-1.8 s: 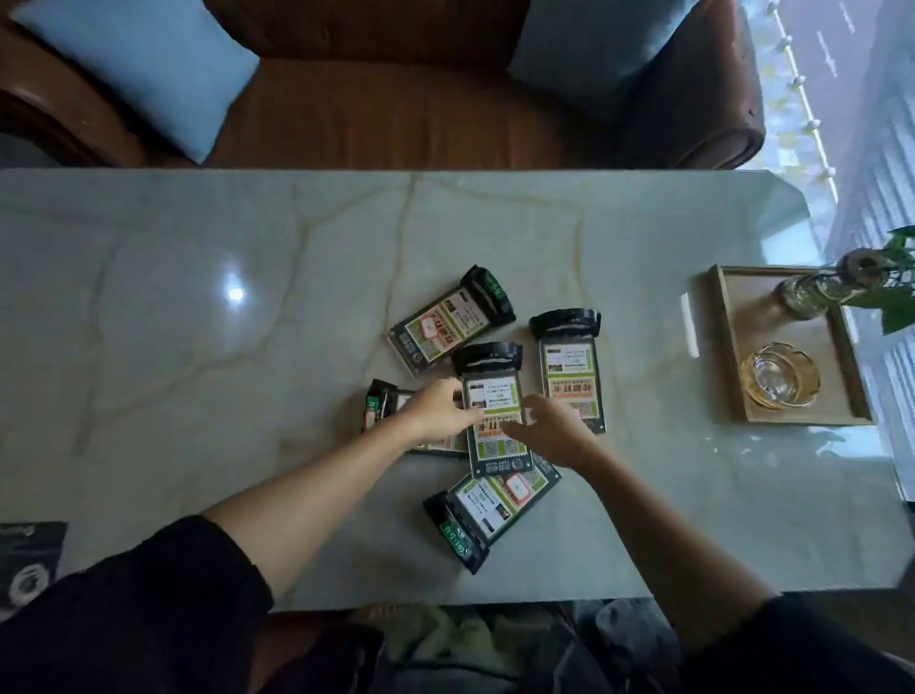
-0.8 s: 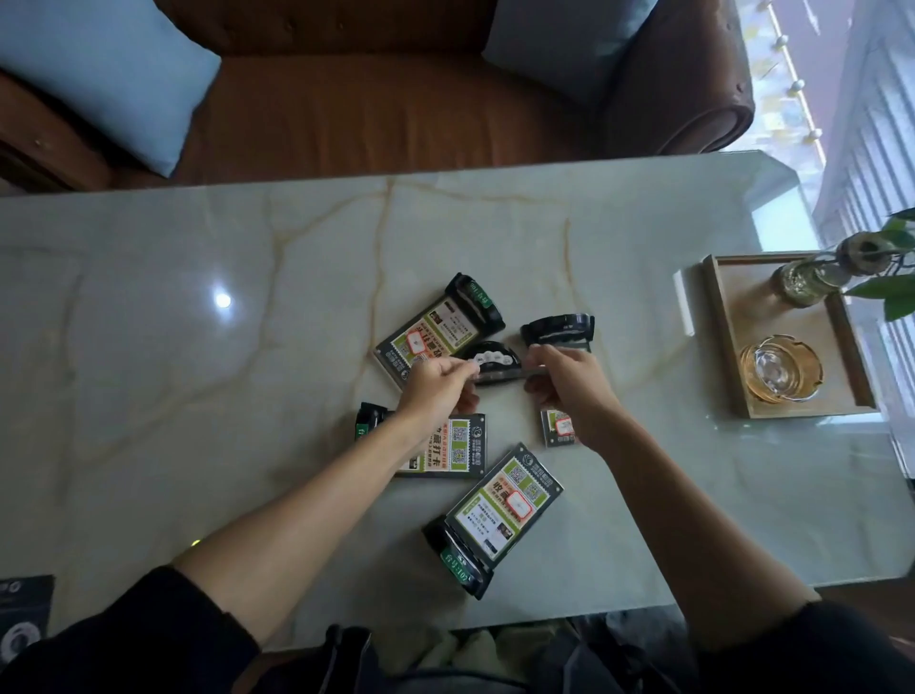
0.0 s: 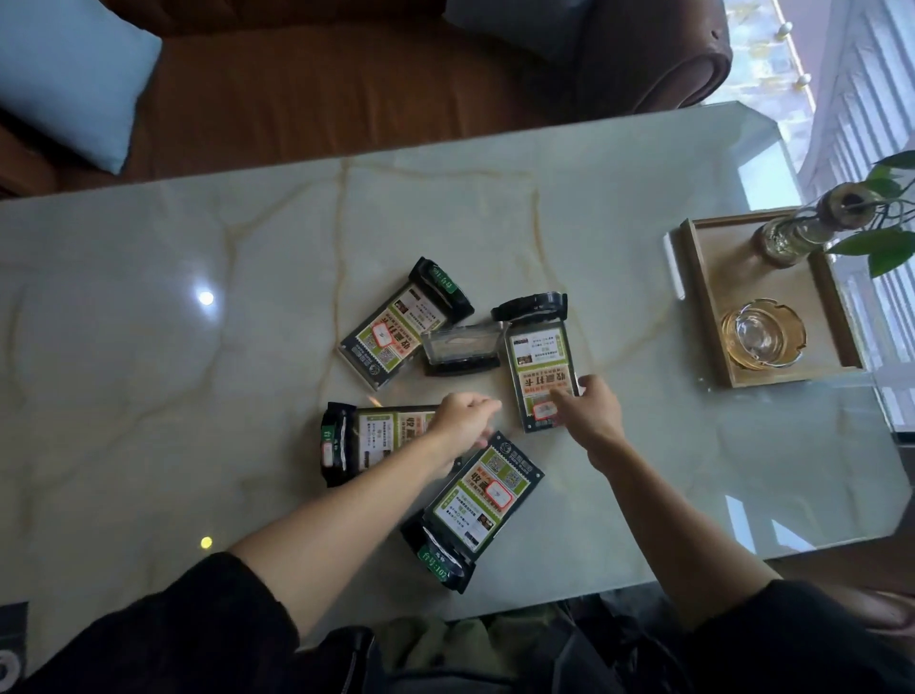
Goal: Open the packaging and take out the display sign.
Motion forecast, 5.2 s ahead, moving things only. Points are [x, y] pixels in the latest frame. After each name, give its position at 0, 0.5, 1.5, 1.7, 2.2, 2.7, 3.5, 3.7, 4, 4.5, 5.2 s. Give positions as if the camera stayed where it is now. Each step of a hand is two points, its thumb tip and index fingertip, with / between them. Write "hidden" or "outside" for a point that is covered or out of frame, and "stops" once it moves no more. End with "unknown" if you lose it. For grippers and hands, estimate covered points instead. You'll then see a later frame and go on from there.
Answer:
acrylic sign with black base: [539, 361] [551, 366] [578, 372] [602, 375] stops
acrylic sign with black base: [473, 509] [473, 509] [473, 509] [473, 509] [473, 509] [485, 510] [545, 429] stops
acrylic sign with black base: [380, 442] [380, 442] [380, 442] [380, 442] [380, 442] [380, 442] [380, 442] [380, 442] [397, 440] [393, 464] [398, 422]
left hand: [495, 403]/[497, 414] [529, 406]/[527, 415] [567, 372]/[557, 366] [512, 440]/[505, 422] [479, 491]/[473, 470] [480, 484]/[478, 470] [533, 422]/[522, 414] [487, 422]/[483, 402] [422, 436]/[419, 402] [385, 448]/[391, 427] [370, 420]/[359, 419]
right hand: [554, 391]/[565, 390] [577, 407]/[580, 406] [595, 364]/[613, 335] [595, 420]/[604, 419] [616, 410]/[616, 418] [514, 506]/[511, 507] [577, 425]/[576, 423] [576, 434]/[585, 424] [470, 492]/[480, 488] [417, 479]/[415, 484] [425, 413]/[434, 411]

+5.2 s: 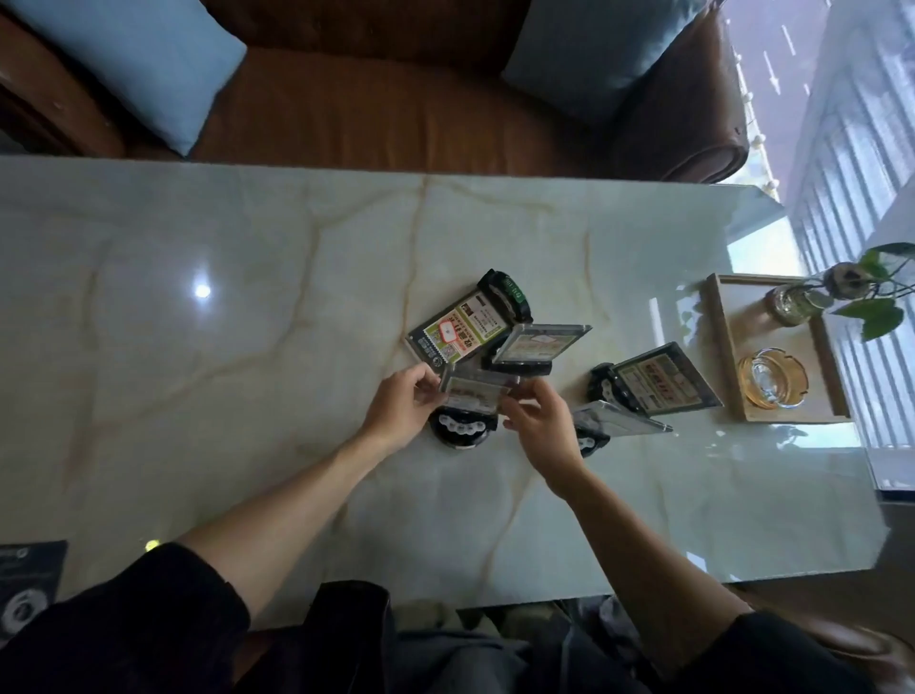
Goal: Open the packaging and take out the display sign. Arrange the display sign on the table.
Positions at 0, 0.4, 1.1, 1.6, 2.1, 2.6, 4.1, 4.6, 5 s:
acrylic sign with black base: [652, 384] [652, 384] [652, 384] [652, 384] [652, 384] [652, 384] [677, 382] [718, 317] [824, 177]
acrylic sign with black base: [612, 424] [612, 424] [612, 424] [612, 424] [612, 424] [612, 424] [608, 406] [645, 367] [721, 243]
acrylic sign with black base: [467, 322] [467, 322] [469, 329] [475, 321] [486, 270] [500, 281] [521, 275] stops
left hand: [446, 399]/[437, 396] [432, 401]/[434, 397] [450, 374]/[407, 328] [448, 353]/[418, 312] [472, 246]/[469, 238] [489, 255]/[491, 249] [629, 392]/[631, 382] [686, 332]/[686, 325] [765, 200]/[765, 195]
right hand: [502, 398]/[508, 397] [533, 416]/[515, 404] [468, 299]/[447, 292] [458, 299]/[457, 303] [507, 259]/[509, 260] [556, 273]/[547, 264] [723, 363]/[698, 360] [760, 288]/[745, 289] [868, 135]/[842, 146]

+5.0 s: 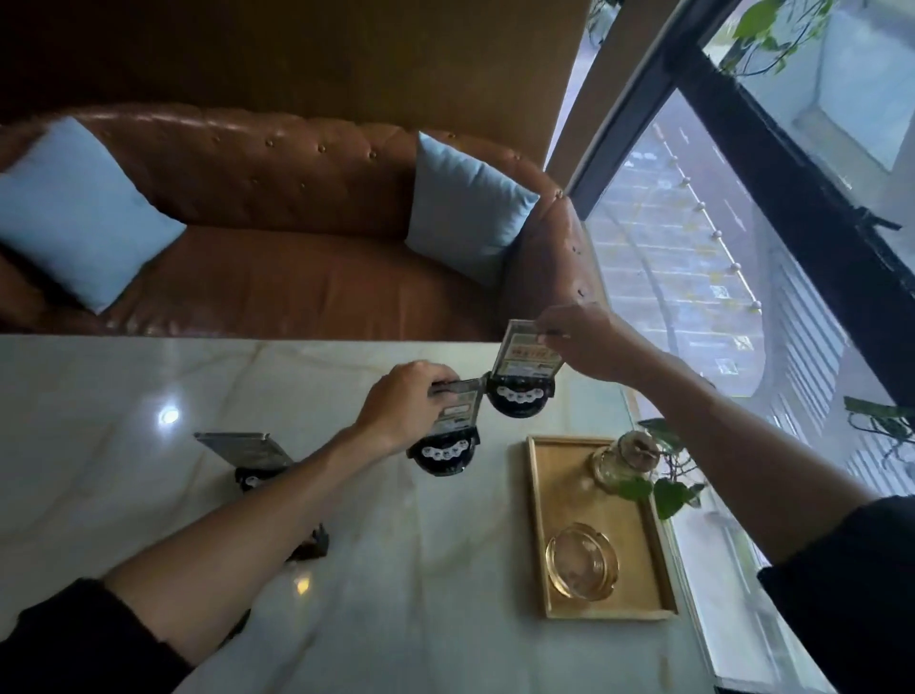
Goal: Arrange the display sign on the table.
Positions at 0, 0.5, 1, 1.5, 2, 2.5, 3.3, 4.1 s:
acrylic sign with black base: [310, 544] [310, 544] [310, 544] [310, 544] [310, 544] [310, 544] [310, 544] [397, 412]
acrylic sign with black base: [523, 368] [580, 330] [581, 343] [585, 343] [586, 340] stops
acrylic sign with black base: [449, 425] [499, 351] [528, 338] [535, 337] [536, 332] stops
acrylic sign with black base: [250, 458] [250, 458] [250, 458] [250, 458] [250, 458] [250, 458] [250, 458] [300, 402]
left hand: [453, 393]/[459, 387] [504, 321]/[512, 320] [533, 313]/[540, 310] [544, 308]/[551, 305] [544, 306]/[551, 303] [502, 313]/[496, 298] [228, 446]/[233, 414] [291, 367]/[304, 365]
right hand: [549, 332]/[536, 339] [621, 303]/[598, 297] [613, 315]/[595, 311] [619, 317]/[599, 313] [619, 315]/[600, 306] [593, 299]/[594, 274] [240, 516]/[262, 473] [405, 374]/[398, 374]

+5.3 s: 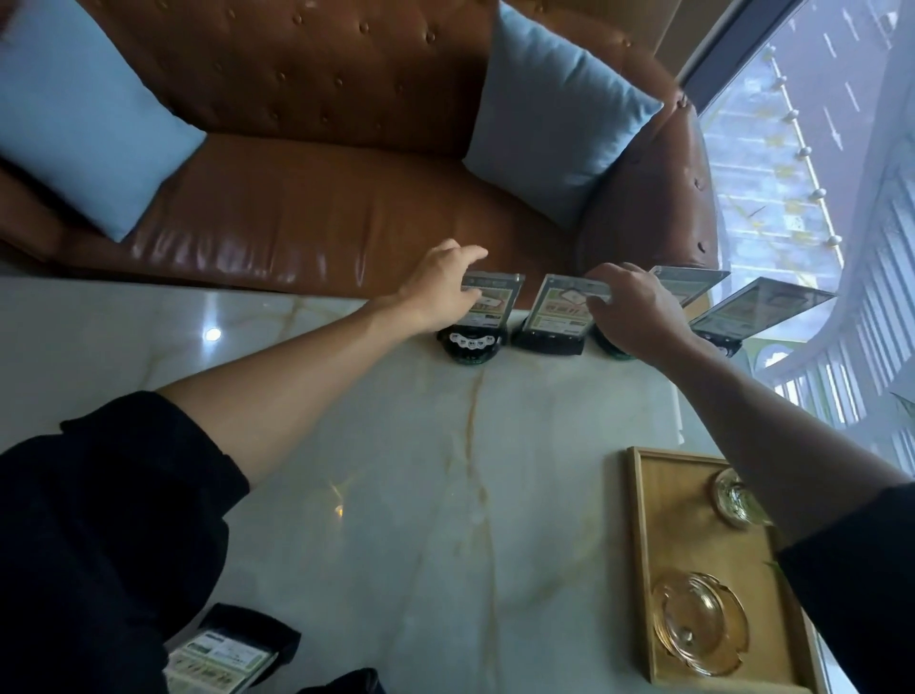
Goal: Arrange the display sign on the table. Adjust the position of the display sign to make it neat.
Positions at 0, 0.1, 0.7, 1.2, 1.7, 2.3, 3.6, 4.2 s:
acrylic sign with black base: [229, 652] [229, 652] [229, 652] [218, 659] [248, 640] [331, 419] [374, 289] [374, 289]
left hand: [471, 288]/[476, 252] [452, 287]/[452, 251] [210, 516]/[217, 469] outside/[159, 690] [167, 678]/[188, 658] [282, 413]/[301, 393] [446, 208]/[454, 184] [701, 280]/[703, 240]
right hand: [598, 294]/[593, 273] [604, 291]/[607, 264] [349, 513]/[363, 438] outside [251, 658]/[233, 649] [356, 402]/[345, 391] [529, 249]/[516, 243] [806, 266]/[802, 234]

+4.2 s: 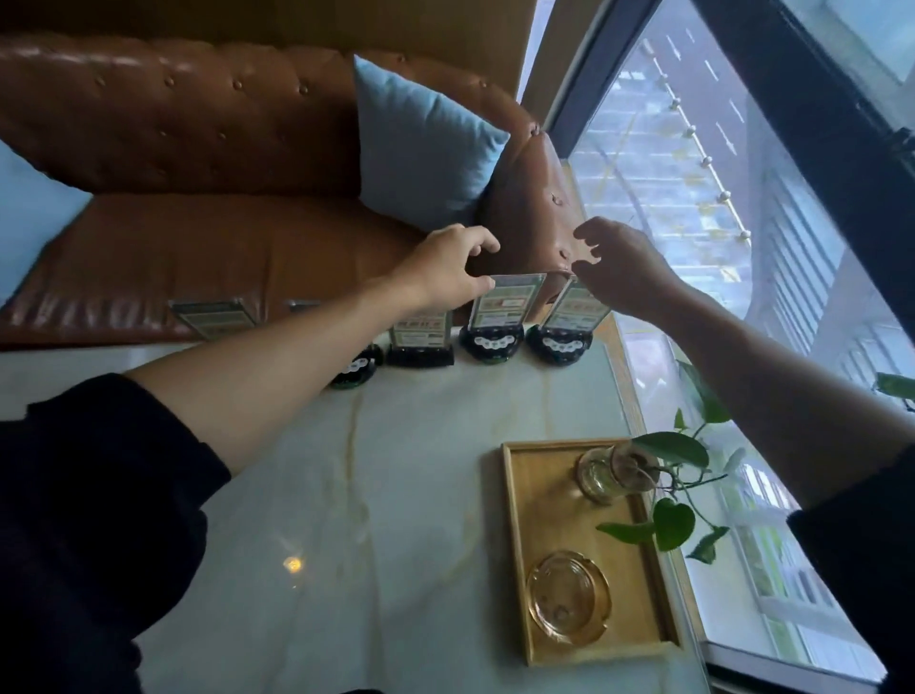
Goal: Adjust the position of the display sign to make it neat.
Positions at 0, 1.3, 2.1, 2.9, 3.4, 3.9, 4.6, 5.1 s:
acrylic sign with black base: [420, 338] [420, 338] [429, 322] [435, 328] [428, 318] [438, 311] stops
left hand: [495, 285]/[496, 250] [520, 286]/[532, 283] [427, 301]/[433, 299] [435, 311]/[434, 306] [406, 290]/[428, 280] [415, 283]/[442, 277] stops
right hand: [581, 263]/[578, 236] [610, 292]/[597, 279] [538, 278]/[515, 272] stops

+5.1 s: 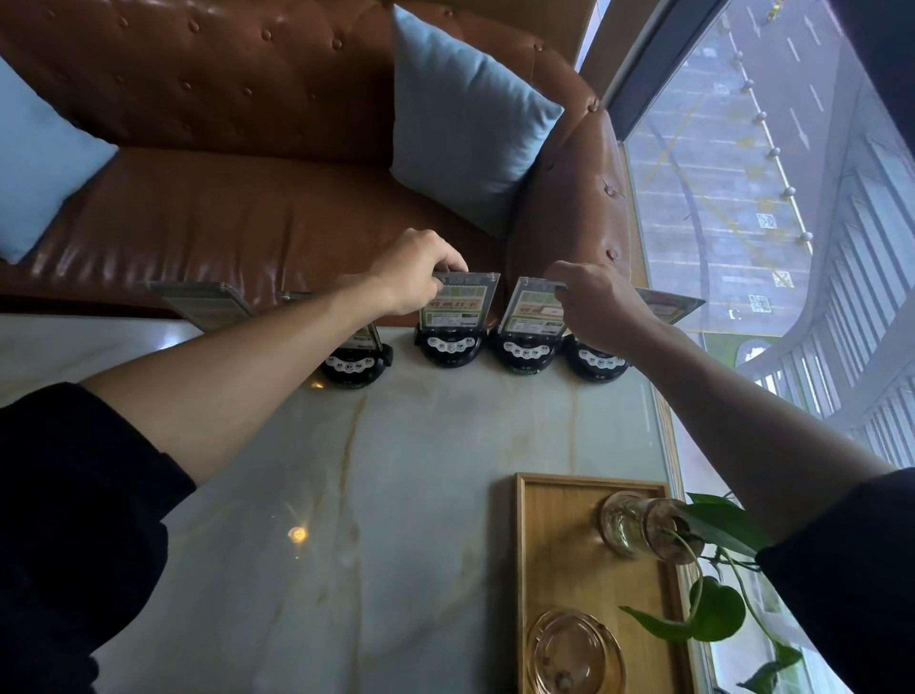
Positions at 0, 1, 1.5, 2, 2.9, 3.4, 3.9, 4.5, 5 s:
acrylic sign with black base: [456, 318] [456, 320] [434, 327] stops
acrylic sign with black base: [346, 345] [346, 345] [346, 345] [307, 343] [330, 320] [330, 321] [329, 320] [327, 321] [300, 318]
left hand: [432, 284]/[465, 278] [441, 287]/[471, 278] [421, 275]/[428, 248] [299, 312]/[313, 302] [317, 276]/[331, 276] [312, 276]/[325, 277] [311, 278]/[325, 280] [312, 279]/[326, 280] [225, 299]/[229, 256]
right hand: [575, 290]/[551, 281] [575, 290]/[550, 278] [540, 273]/[539, 241] [353, 309]/[350, 303] [379, 282]/[387, 283] [382, 281]/[387, 284] [391, 280]/[386, 279] [399, 282]/[389, 281] [323, 272]/[336, 255]

